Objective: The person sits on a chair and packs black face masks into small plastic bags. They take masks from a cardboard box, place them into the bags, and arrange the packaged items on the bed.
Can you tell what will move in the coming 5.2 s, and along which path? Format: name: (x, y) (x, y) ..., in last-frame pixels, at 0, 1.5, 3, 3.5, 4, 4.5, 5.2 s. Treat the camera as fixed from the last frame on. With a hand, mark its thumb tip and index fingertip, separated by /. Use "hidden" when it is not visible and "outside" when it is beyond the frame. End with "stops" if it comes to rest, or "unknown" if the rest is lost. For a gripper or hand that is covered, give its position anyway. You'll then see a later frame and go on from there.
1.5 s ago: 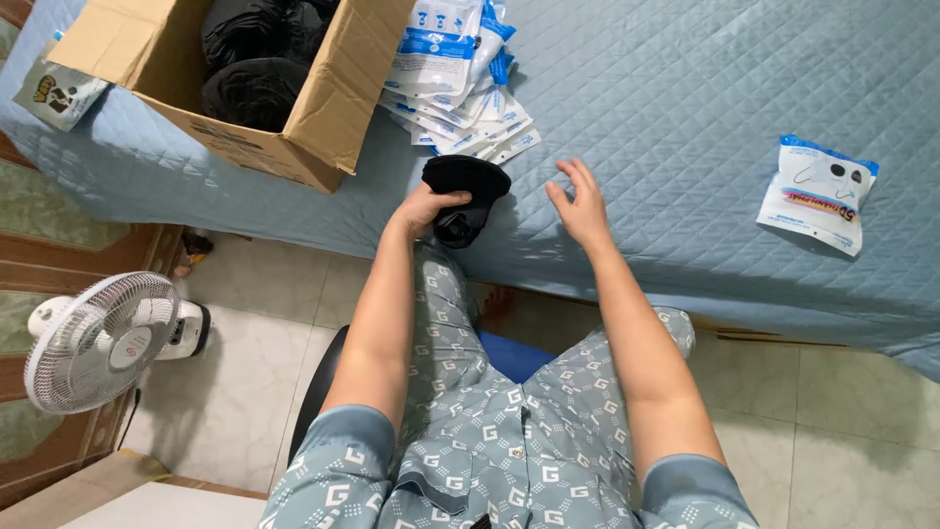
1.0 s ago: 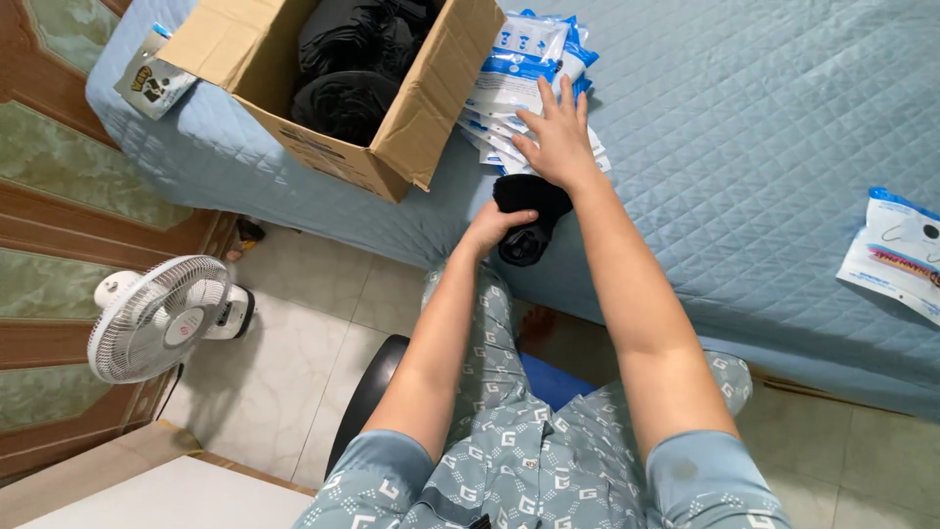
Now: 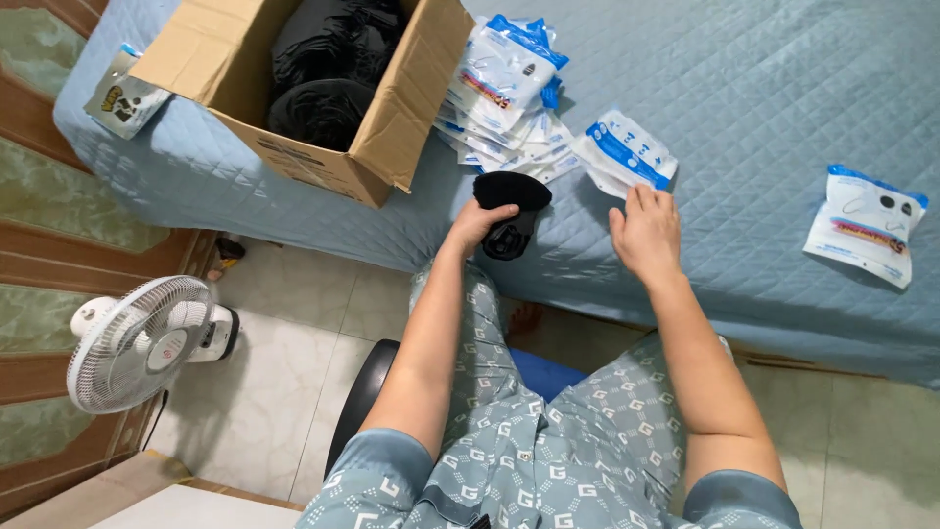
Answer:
small stack of black face masks: (510, 209) (563, 245) (559, 273) (564, 274) (557, 273) (562, 285) (569, 272)
white and blue plastic mask bag: (624, 154) (644, 231) (629, 235) (630, 224) (625, 240) (616, 228) (608, 223)
left hand: (529, 208)/(504, 189) (580, 243)/(552, 229) (565, 240)/(559, 237) (564, 238)/(559, 239) (572, 233)/(564, 233) (568, 250)/(570, 245) (575, 229)/(577, 227)
right hand: (613, 212)/(631, 189) (615, 237)/(621, 249) (583, 238)/(591, 248) (577, 241)/(588, 249) (574, 244)/(583, 245) (569, 253)/(576, 249) (573, 260)/(579, 257)

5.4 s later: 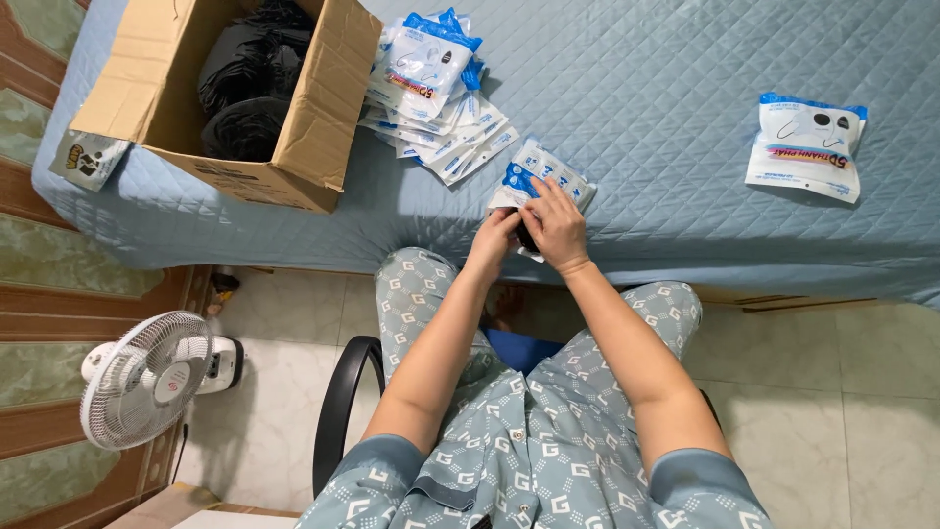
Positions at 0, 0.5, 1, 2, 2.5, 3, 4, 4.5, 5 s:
white and blue plastic mask bag: (543, 188) (539, 189) (533, 188) (539, 209) (577, 164) (708, 134) (746, 138) stops
white and blue plastic mask bag: (806, 147) (806, 147) (806, 147) (806, 147) (806, 147) (806, 147) (806, 147) (842, 124) (818, 134)
left hand: (521, 212)/(521, 206) (525, 219)/(525, 226) (516, 225)/(507, 214) (507, 204)/(506, 201) (536, 164)/(511, 129) (535, 208)/(515, 174) (528, 210)/(508, 176) (525, 209)/(507, 175) (529, 211)/(514, 177)
right hand: (518, 207)/(526, 205) (512, 217)/(517, 218) (548, 244)/(529, 206) (556, 220)/(548, 204) (613, 174)/(610, 178) (696, 147)/(709, 166) (780, 183)/(808, 216) (829, 137)/(896, 152) (632, 154)/(677, 122)

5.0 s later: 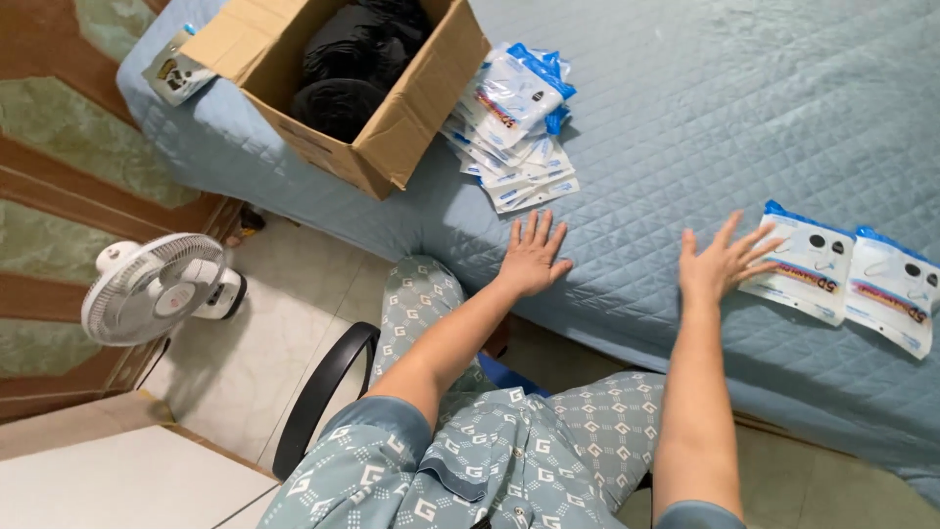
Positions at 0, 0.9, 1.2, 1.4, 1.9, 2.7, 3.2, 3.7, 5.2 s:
thick bundle of black face masks: hidden hidden hidden hidden (331, 44) (463, 166) (549, 266) (555, 267) (645, 263)
left hand: (572, 261)/(564, 223) (347, 65)/(351, 50) (341, 93)/(311, 55) (347, 101)/(310, 47) (308, 61)/(297, 39) (436, 166)/(444, 170) (544, 258)/(535, 272) (554, 265)/(527, 262) (603, 288)/(651, 276)
right hand: (688, 230)/(741, 210) (594, 226)/(619, 202) (588, 225)/(614, 202) (587, 227)/(612, 203) (587, 229)/(612, 204) (581, 235)/(605, 209) (575, 285)/(557, 284) (561, 298)/(554, 298) (673, 257)/(646, 254)

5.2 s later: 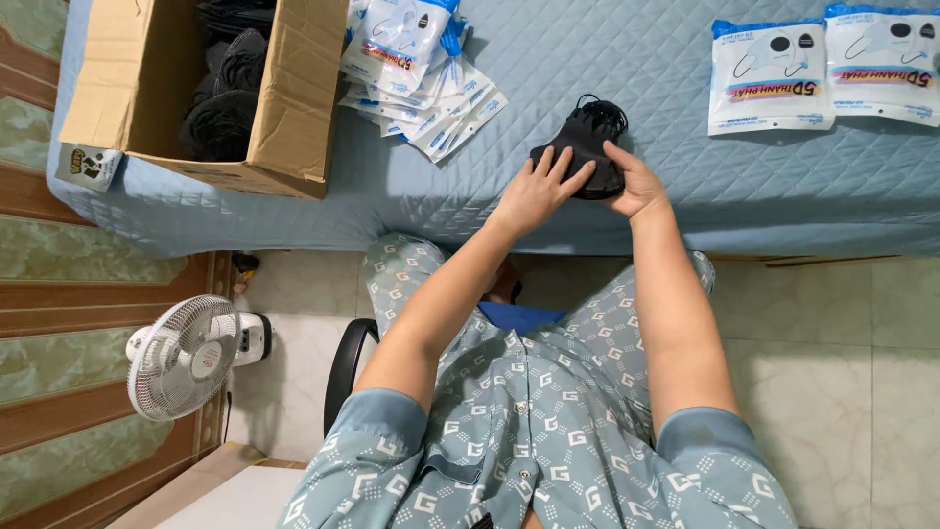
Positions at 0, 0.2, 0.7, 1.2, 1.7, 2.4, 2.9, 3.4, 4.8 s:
thick bundle of black face masks: (585, 151) (589, 141) (591, 135) (600, 133) (596, 137) (596, 137) (595, 139) (614, 126) (605, 132)
left hand: (550, 191)/(591, 163) (547, 196)/(584, 150) (579, 157)/(553, 109) (580, 150)/(561, 116) (558, 147)/(545, 138) (563, 161)/(550, 150) (548, 154)/(547, 151) (494, 146)/(495, 143) (568, 155)/(547, 130)
right hand: (612, 135)/(586, 142) (602, 148)/(597, 122) (609, 136)/(600, 115) (617, 131)/(607, 115) (616, 135)/(606, 118) (615, 138)/(606, 119) (616, 136)/(606, 120) (636, 125)/(630, 108) (625, 133)/(614, 114)

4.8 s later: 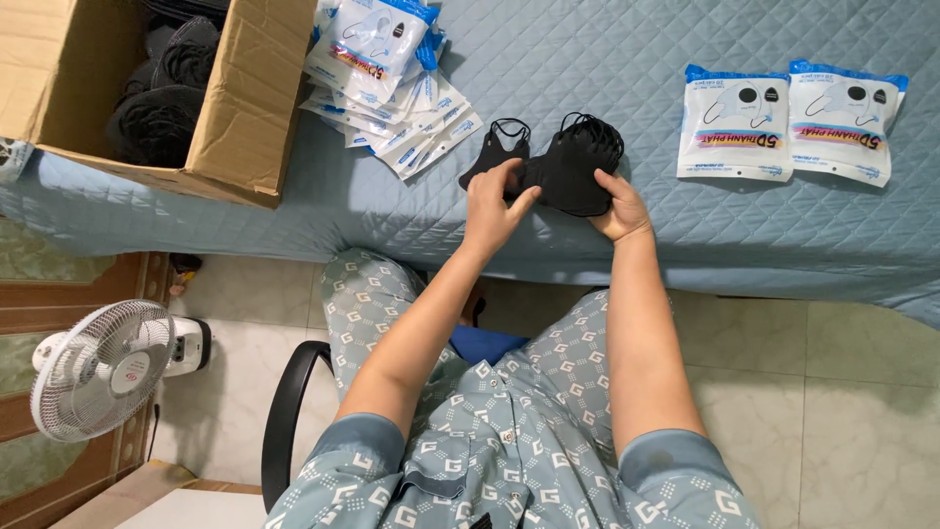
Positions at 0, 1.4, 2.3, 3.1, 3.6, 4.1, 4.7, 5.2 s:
single black face mask: hidden hidden hidden hidden (540, 181) (497, 153) (500, 166) (506, 158)
left hand: (539, 189)/(520, 162) (468, 172)/(471, 159) (464, 166)/(464, 157) (530, 186)/(526, 163) (505, 184)/(505, 173) (458, 164)/(454, 148) (463, 173)/(463, 166) (491, 184)/(474, 149)

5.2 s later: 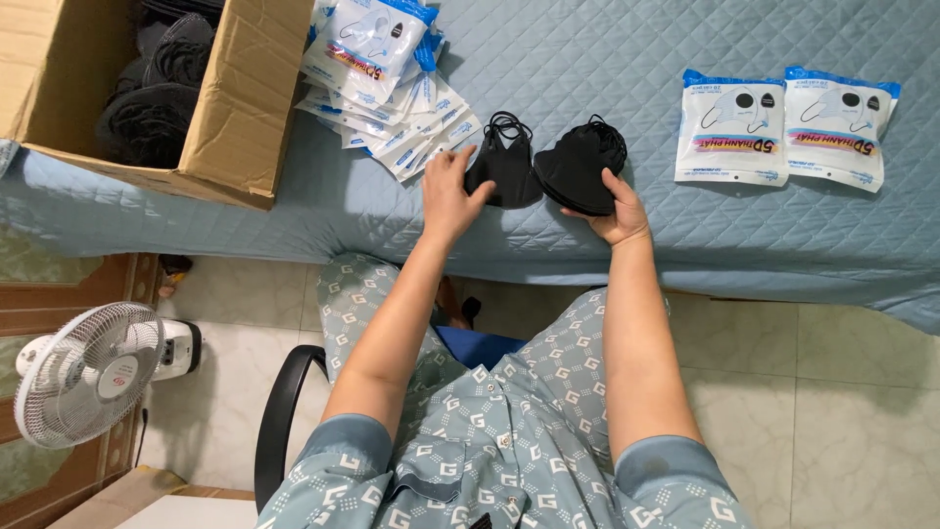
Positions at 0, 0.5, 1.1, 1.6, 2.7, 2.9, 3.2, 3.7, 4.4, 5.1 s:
left hand: (489, 184)/(472, 149) (515, 205)/(484, 143) (542, 178)/(525, 145) (528, 171)/(525, 166) (464, 177)/(462, 164) (495, 194)/(462, 140) (510, 209)/(471, 138) (514, 206)/(474, 142) (540, 182)/(521, 135) (517, 176)/(510, 171)
right hand: (603, 169)/(588, 154) (608, 167)/(582, 151) (592, 180)/(587, 148) (589, 178)/(584, 147) (595, 173)/(587, 154) (594, 172)/(584, 154) (590, 174)/(575, 156) (587, 176)/(569, 158) (589, 183)/(582, 158) (590, 180)/(582, 156)

